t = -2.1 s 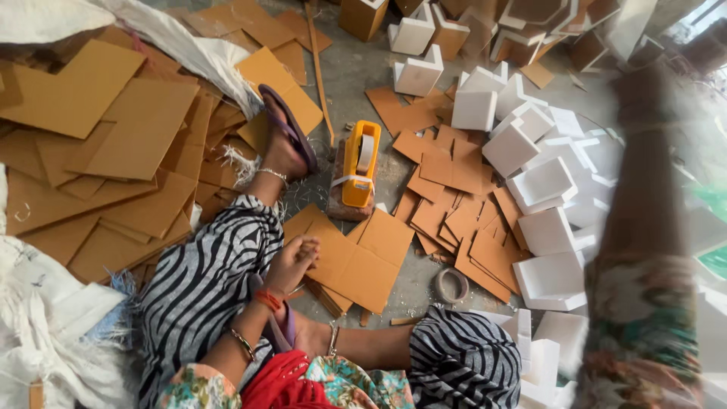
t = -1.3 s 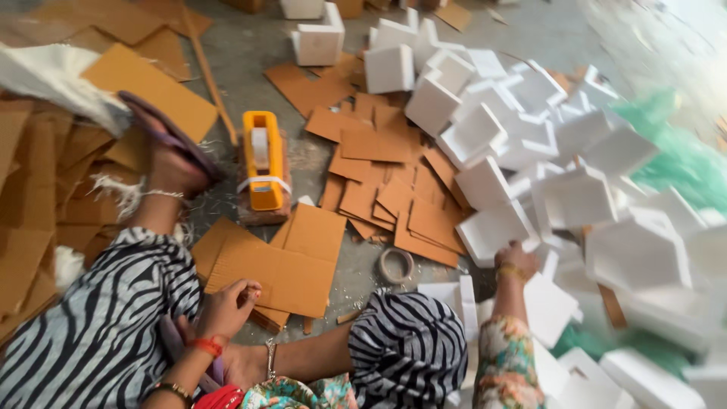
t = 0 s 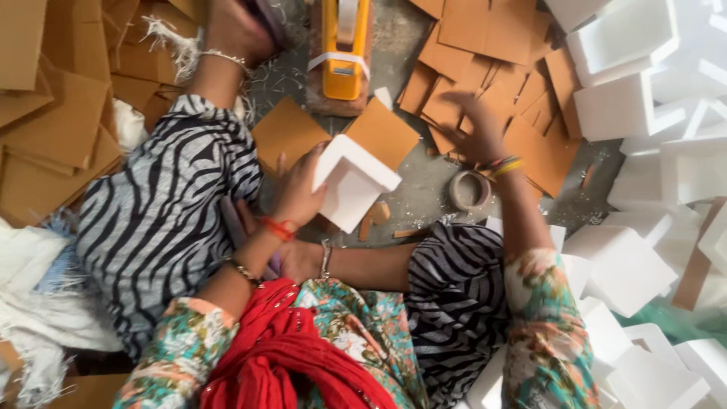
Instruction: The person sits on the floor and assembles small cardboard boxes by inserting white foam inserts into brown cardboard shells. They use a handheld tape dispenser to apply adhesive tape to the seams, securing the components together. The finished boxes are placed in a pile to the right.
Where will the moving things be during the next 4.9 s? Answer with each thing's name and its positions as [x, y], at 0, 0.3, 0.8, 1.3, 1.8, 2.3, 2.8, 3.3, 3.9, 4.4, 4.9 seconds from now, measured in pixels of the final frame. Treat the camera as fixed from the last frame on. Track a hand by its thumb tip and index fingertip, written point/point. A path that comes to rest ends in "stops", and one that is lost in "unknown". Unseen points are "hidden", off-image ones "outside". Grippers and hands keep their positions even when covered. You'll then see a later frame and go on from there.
white foam corner insert: [352, 182] [356, 178] [361, 175] [341, 211] [340, 205] [330, 217] [330, 164] [362, 161] [331, 165] [276, 150] [275, 137]
small orange-brown cardboard liner: [534, 153] [511, 146] [485, 128] [337, 162] [340, 144] [328, 150] [365, 193] [369, 182] [333, 197] [308, 188] [301, 177]
L-shaped brown cardboard shell: [375, 139] [375, 139] [375, 139] [375, 139] [375, 139] [375, 139] [375, 139] [375, 139] [368, 128] [277, 132] [293, 124]
left hand: [325, 186]/[319, 144] [318, 185]/[313, 144] [324, 179]/[316, 138] [327, 182]/[325, 173] [325, 181]/[325, 168] [332, 177]/[332, 164] [335, 160]/[342, 133] [348, 162]/[348, 127] [318, 182]/[312, 142] [302, 155]/[293, 107] [304, 143]/[317, 118]
right hand: [443, 130]/[446, 100] [511, 176]/[515, 120] [463, 135]/[485, 80] [362, 200]/[351, 148] [386, 181]/[356, 154] [367, 189]/[338, 156] [359, 218]/[342, 185] [351, 237]/[336, 209] [423, 93]/[412, 114] [338, 129]/[348, 133] [377, 39]/[381, 63]

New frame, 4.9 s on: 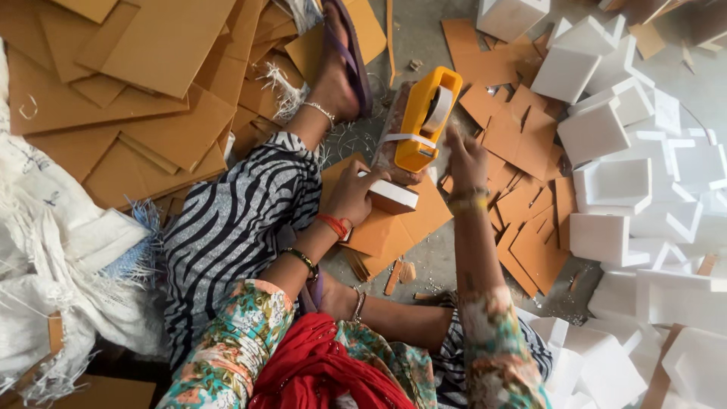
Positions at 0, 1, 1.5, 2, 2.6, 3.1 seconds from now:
small orange-brown cardboard liner: [373, 227] [376, 227] [388, 217] [374, 232] [375, 227] [376, 224]
L-shaped brown cardboard shell: [392, 184] [395, 185] [390, 169] [395, 186] hidden hidden
left hand: [364, 195]/[385, 178] [367, 195]/[394, 183] [362, 195]/[375, 172] [392, 207]/[398, 180] [390, 199]/[400, 187] [391, 195]/[400, 177]
right hand: [453, 133]/[447, 150] [411, 177]/[405, 178] [425, 197]/[415, 191] [394, 209]/[401, 191] [447, 134]/[444, 149] [399, 204]/[411, 199]

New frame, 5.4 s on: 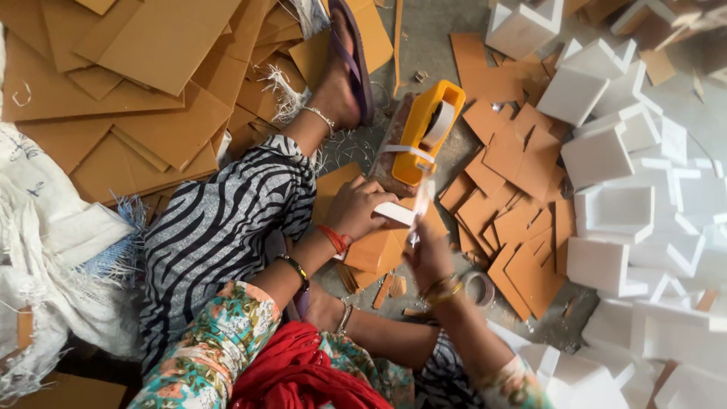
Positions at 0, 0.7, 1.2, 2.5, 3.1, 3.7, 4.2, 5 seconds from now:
white foam corner insert: [393, 212] [395, 220] [407, 271] [379, 220] [385, 223] [391, 227] [550, 236] hidden
L-shaped brown cardboard shell: hidden hidden [404, 237] [391, 245] [396, 249] [411, 258] [508, 213] hidden
left hand: [385, 220]/[393, 202] [383, 223]/[398, 211] [397, 268]/[415, 269] [391, 215]/[390, 201] [403, 238]/[390, 205] [392, 290]/[407, 226] [375, 252]/[380, 219] [346, 251]/[359, 221]
right hand: [411, 228]/[412, 232] [413, 186]/[408, 189] [435, 223]/[427, 210] [401, 236]/[413, 228] [410, 181]/[411, 189] [404, 233]/[413, 209] [337, 315]/[316, 276] [579, 281]/[591, 278]

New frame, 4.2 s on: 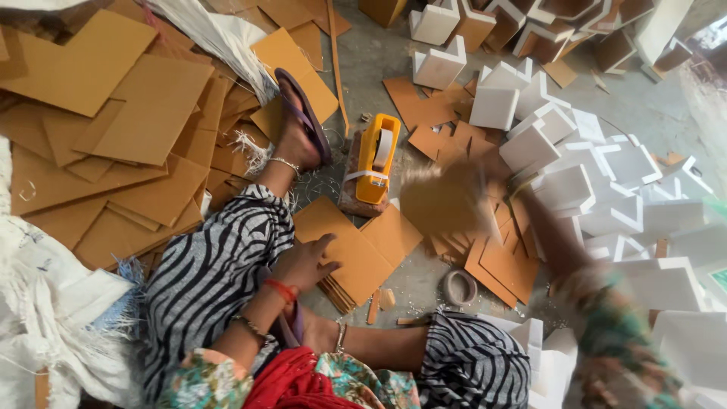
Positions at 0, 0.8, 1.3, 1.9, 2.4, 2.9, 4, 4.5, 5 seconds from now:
white foam corner insert: [541, 236] [549, 236] [566, 232] [402, 230] [343, 266] [355, 262] [338, 292] [334, 292] [357, 256]
small orange-brown cardboard liner: hidden hidden hidden hidden hidden hidden [356, 248] [340, 246] [346, 290]
left hand: [341, 270]/[338, 239] [320, 281]/[324, 249] [317, 292]/[320, 259] [311, 270]/[310, 256] [301, 250]/[287, 221] [332, 263]/[332, 230] [327, 265]/[326, 254] [329, 266]/[326, 244] [338, 259]/[338, 236]
right hand: [314, 334]/[289, 304] [541, 253]/[549, 248] [531, 236]/[542, 227] [427, 229]/[431, 210] [362, 253]/[373, 236] [410, 217]/[412, 207] [397, 316]/[373, 249] [378, 272]/[353, 247] [343, 302]/[338, 275]

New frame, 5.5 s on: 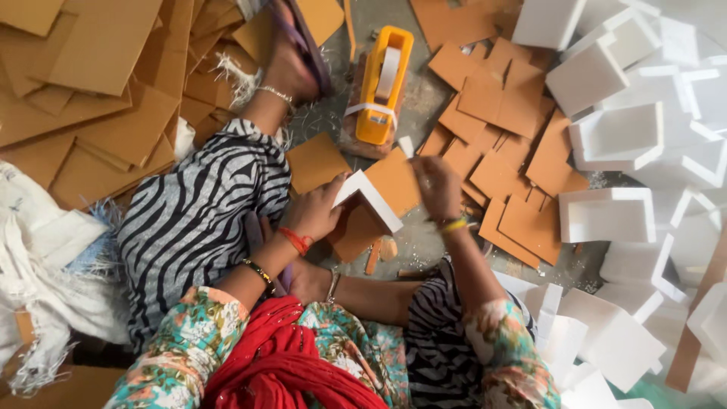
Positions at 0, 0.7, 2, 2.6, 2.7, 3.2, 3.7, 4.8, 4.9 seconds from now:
white foam corner insert: [367, 197] [359, 186] [357, 185] [355, 176] [344, 162] [313, 151] [314, 153] [343, 169] [346, 166]
small orange-brown cardboard liner: [358, 227] [352, 218] [341, 218] [345, 211] [344, 202] [333, 193] [331, 192] [332, 205] [334, 202]
L-shaped brown cardboard shell: [390, 182] [367, 181] [339, 181] hidden hidden hidden hidden hidden hidden
left hand: [338, 204]/[345, 170] [333, 202]/[329, 164] [329, 187]/[350, 171] [328, 180]/[344, 161] [320, 173]/[330, 150] [297, 169]/[288, 144] [297, 170]/[292, 146] [317, 174]/[334, 155] [319, 171]/[336, 153]
right hand: [417, 172]/[415, 165] [381, 220]/[387, 199] [477, 205]/[483, 208] [530, 254]/[522, 232] [567, 287]/[547, 264] [621, 257]/[600, 263] [424, 326]/[404, 305] [388, 104]/[390, 122] [394, 157]/[385, 170]

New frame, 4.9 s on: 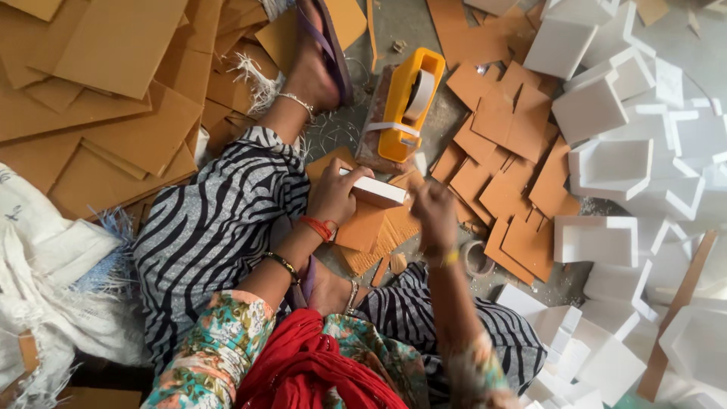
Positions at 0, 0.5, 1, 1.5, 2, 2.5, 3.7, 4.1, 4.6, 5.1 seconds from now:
white foam corner insert: [377, 190] [379, 191] [386, 211] [356, 148] [382, 191] [382, 191] [374, 215] [363, 197] [383, 198] [385, 197]
small orange-brown cardboard liner: [362, 223] [364, 226] [369, 233] [362, 187] [360, 223] [356, 224] [367, 234] [352, 233] stops
L-shaped brown cardboard shell: hidden hidden [394, 195] hidden hidden hidden [373, 189] [374, 187] hidden hidden
left hand: [349, 192]/[370, 177] [350, 194]/[374, 179] [358, 209]/[383, 198] [323, 177]/[326, 154] [375, 197]/[385, 179] [374, 196]/[384, 178] [356, 211]/[378, 201] [366, 197]/[368, 181] [376, 200]/[379, 186] [374, 191]/[381, 185]
right hand: [421, 185]/[410, 196] [375, 215]/[396, 189] [398, 198]/[391, 194] [397, 198]/[404, 182] [416, 168]/[408, 160] [389, 214]/[385, 220] [403, 209]/[396, 205] [380, 214]/[387, 195] [409, 119]/[403, 131] [374, 212]/[386, 216]

